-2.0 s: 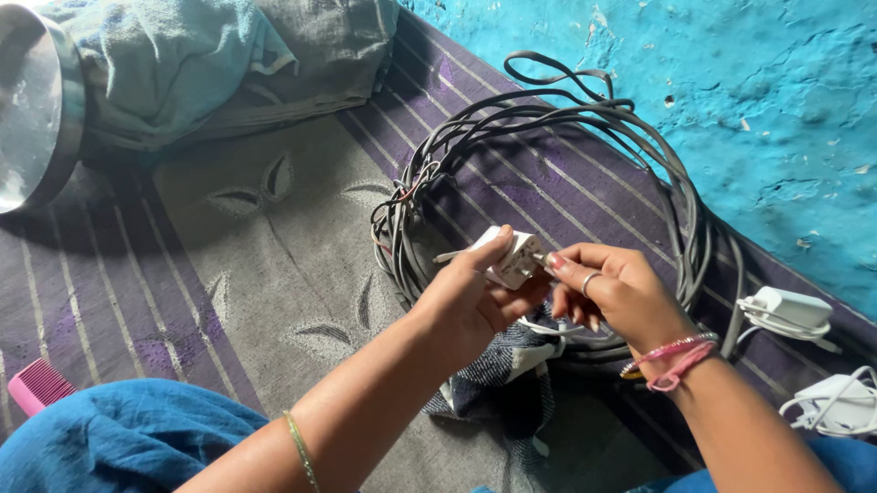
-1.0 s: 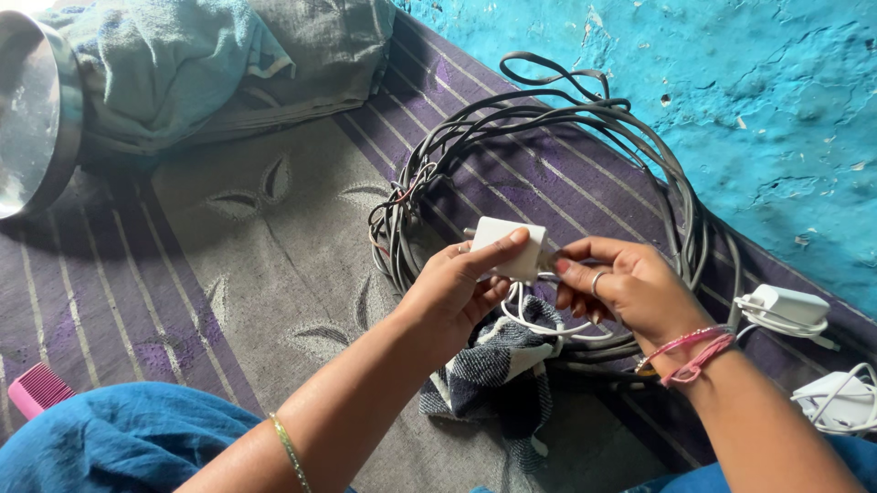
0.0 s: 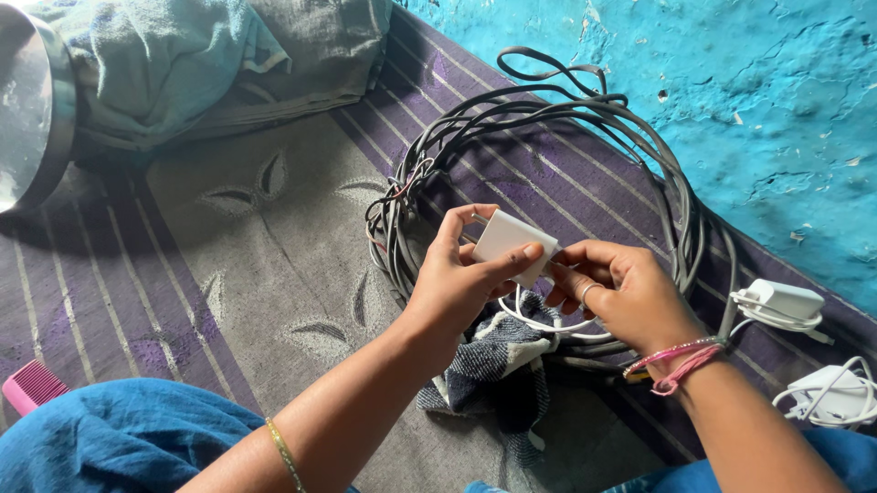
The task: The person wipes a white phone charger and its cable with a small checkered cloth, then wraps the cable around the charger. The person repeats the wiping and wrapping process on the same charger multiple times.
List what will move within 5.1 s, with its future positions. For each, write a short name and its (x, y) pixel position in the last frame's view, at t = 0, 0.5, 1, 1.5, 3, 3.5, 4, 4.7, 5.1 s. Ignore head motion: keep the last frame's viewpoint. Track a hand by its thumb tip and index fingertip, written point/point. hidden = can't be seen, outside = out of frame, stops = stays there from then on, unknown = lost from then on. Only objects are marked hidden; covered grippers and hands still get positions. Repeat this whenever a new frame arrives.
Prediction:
white charger adapter: (515, 246) (516, 264) (513, 259) (514, 255) (502, 263) (514, 250) (514, 247) (510, 243) (462, 191)
white charging cable: (548, 327) (552, 326) (555, 322) (554, 327) (548, 327) (548, 324) (547, 325) (550, 318) (536, 269)
left hand: (535, 250)/(498, 216) (512, 236)/(524, 260) (503, 235)/(525, 271) (511, 232)/(513, 233) (484, 237)/(503, 246) (510, 244)/(500, 210) (510, 243)/(491, 216) (516, 243)/(497, 229) (445, 173)/(480, 205)
right hand: (561, 275)/(547, 271) (557, 263)/(545, 277) (552, 252)/(544, 280) (558, 271)/(546, 283) (551, 265)/(543, 298) (563, 266)/(550, 293) (570, 270)/(552, 293) (563, 260)/(555, 291) (532, 294)/(527, 305)

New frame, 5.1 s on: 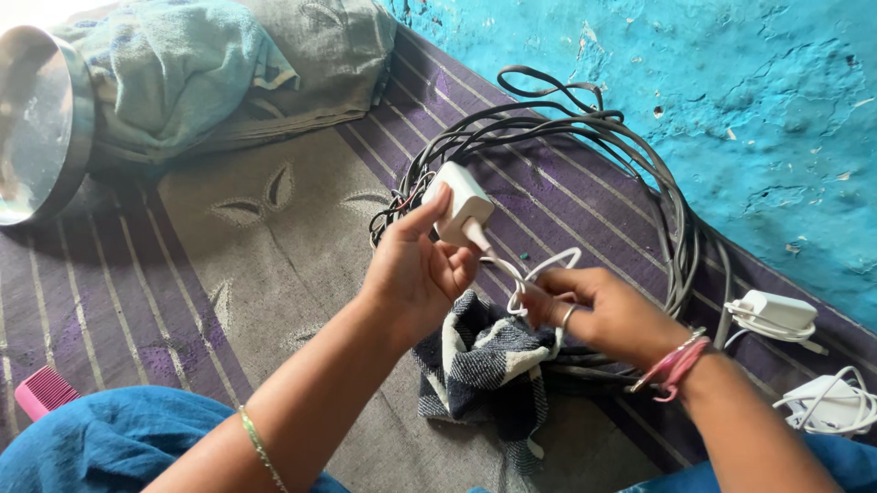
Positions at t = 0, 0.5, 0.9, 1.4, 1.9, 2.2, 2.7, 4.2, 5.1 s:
white charger adapter: (459, 203) (450, 199) (476, 251) (481, 262) (481, 265) (474, 282) (467, 281) hidden hidden
white charging cable: (532, 278) (618, 229) (584, 266) (631, 223) (575, 216) (551, 276) (528, 254) (549, 242) (540, 243)
left hand: (443, 185)/(477, 216) (422, 166)/(470, 203) (478, 219)/(484, 262) (493, 237)/(500, 263) (489, 247)/(491, 266) (492, 275)/(465, 249) (492, 305)/(483, 276) (500, 245)/(500, 244) (531, 272)/(527, 265)
right hand: (528, 302)/(523, 314) (649, 212)/(637, 188) (570, 258)/(568, 249) (620, 201)/(619, 193) (610, 221)/(607, 185) (575, 278)/(549, 266) (551, 276)/(541, 243) (589, 242)/(597, 196) (586, 242)/(590, 189)

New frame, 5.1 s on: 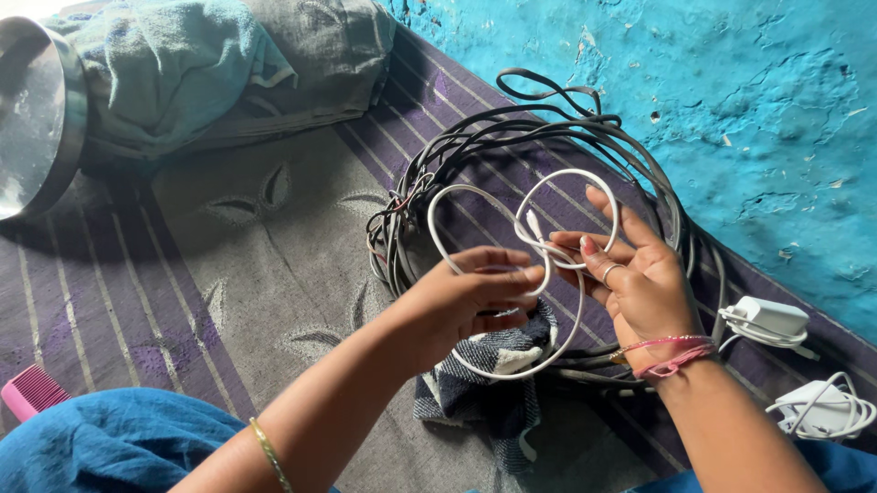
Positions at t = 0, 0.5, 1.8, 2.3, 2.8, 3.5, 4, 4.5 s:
white charging cable: (541, 246) (579, 219) (521, 265) (524, 251) (522, 272) (531, 236) (531, 273) (523, 273)
left hand: (532, 276)/(527, 269) (446, 251)/(446, 251) (527, 282)/(509, 262) (427, 216)/(448, 228) (498, 235)/(516, 234) (426, 234)/(441, 238) (499, 224)/(516, 230) (447, 217)/(465, 219)
right hand: (587, 247)/(592, 194) (643, 234)/(660, 191) (540, 282)/(521, 251) (604, 257)/(588, 235) (552, 272)/(545, 261) (614, 231)/(592, 218) (563, 261)/(574, 236) (549, 268)/(543, 262)

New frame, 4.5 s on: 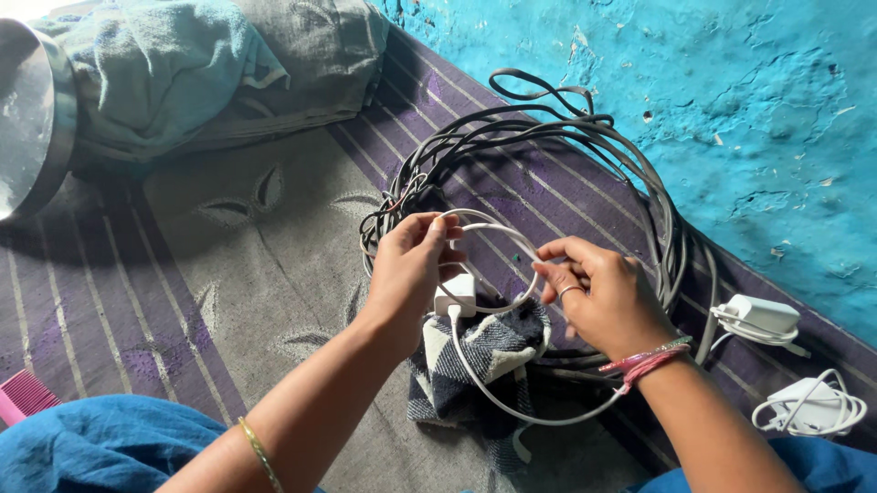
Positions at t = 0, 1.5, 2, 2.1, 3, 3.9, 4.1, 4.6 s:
white charger adapter: (455, 294) (455, 294) (455, 294) (455, 294) (519, 265) (474, 231) (507, 279) (492, 302)
white charging cable: (518, 274) (565, 278) (568, 273) (601, 260) (611, 260) (569, 306) (586, 268) (594, 259)
left hand: (442, 218)/(460, 220) (469, 228)/(492, 250) (474, 248)/(475, 243) (472, 265)/(484, 254) (517, 314)/(523, 264) (462, 207)/(487, 209) (508, 268)/(527, 244) (499, 304)/(501, 263)
right hand: (544, 268)/(538, 262) (640, 218)/(593, 256) (599, 227)/(603, 207) (664, 211)/(666, 195) (534, 265)/(523, 277) (538, 346)/(535, 348) (563, 296)/(565, 296) (540, 282)/(545, 292)

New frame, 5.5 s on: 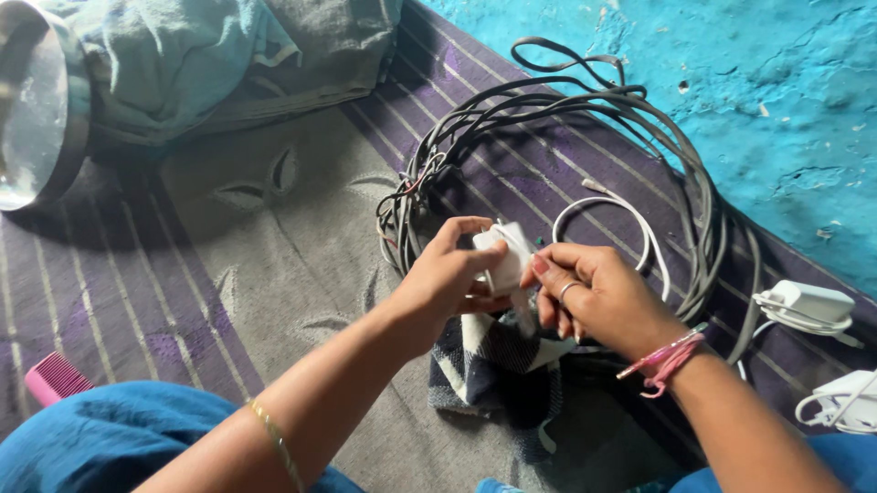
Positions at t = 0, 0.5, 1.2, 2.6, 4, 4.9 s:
white charger adapter: (504, 257) (477, 229) (537, 325) (516, 269) (488, 245) (527, 321)
white charging cable: (589, 240) (563, 249) (579, 281) (556, 295) (511, 273) (551, 299)
left hand: (502, 245)/(492, 229) (451, 218)/(471, 232) (541, 323)/(544, 285) (496, 246)/(519, 257) (468, 232)/(494, 238) (541, 316)/(529, 274)
right hand: (538, 271)/(527, 292) (534, 301)/(533, 314) (565, 293)/(574, 283) (560, 314)/(548, 301) (526, 318)/(523, 351) (567, 280)/(582, 283)

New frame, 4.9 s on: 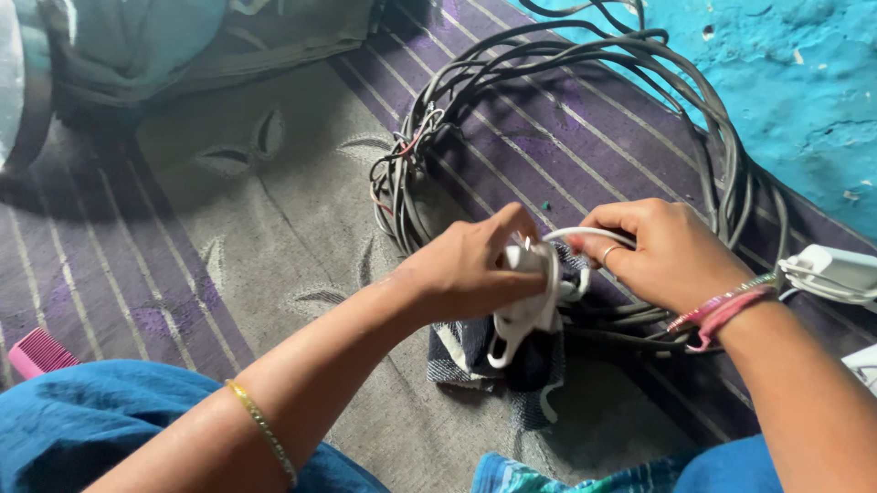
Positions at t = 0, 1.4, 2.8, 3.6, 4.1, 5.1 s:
white charger adapter: (528, 285) (487, 194) (601, 217) (565, 235) (565, 245) (540, 231)
white charging cable: (554, 263) (495, 212) (614, 233) (572, 264) (568, 267) (538, 242)
small checkered cloth: (496, 356) (496, 356) (508, 321) (523, 233) (545, 226) (507, 263)
left hand: (543, 280)/(530, 236) (462, 175)/(495, 188) (518, 268)/(477, 202) (542, 245)/(538, 221) (545, 258)/(542, 236) (525, 204)/(526, 203)
right hand: (571, 242)/(587, 246) (531, 257)/(518, 258) (612, 176)/(598, 176) (577, 201)/(549, 198) (573, 207)/(558, 208) (529, 262)/(558, 226)

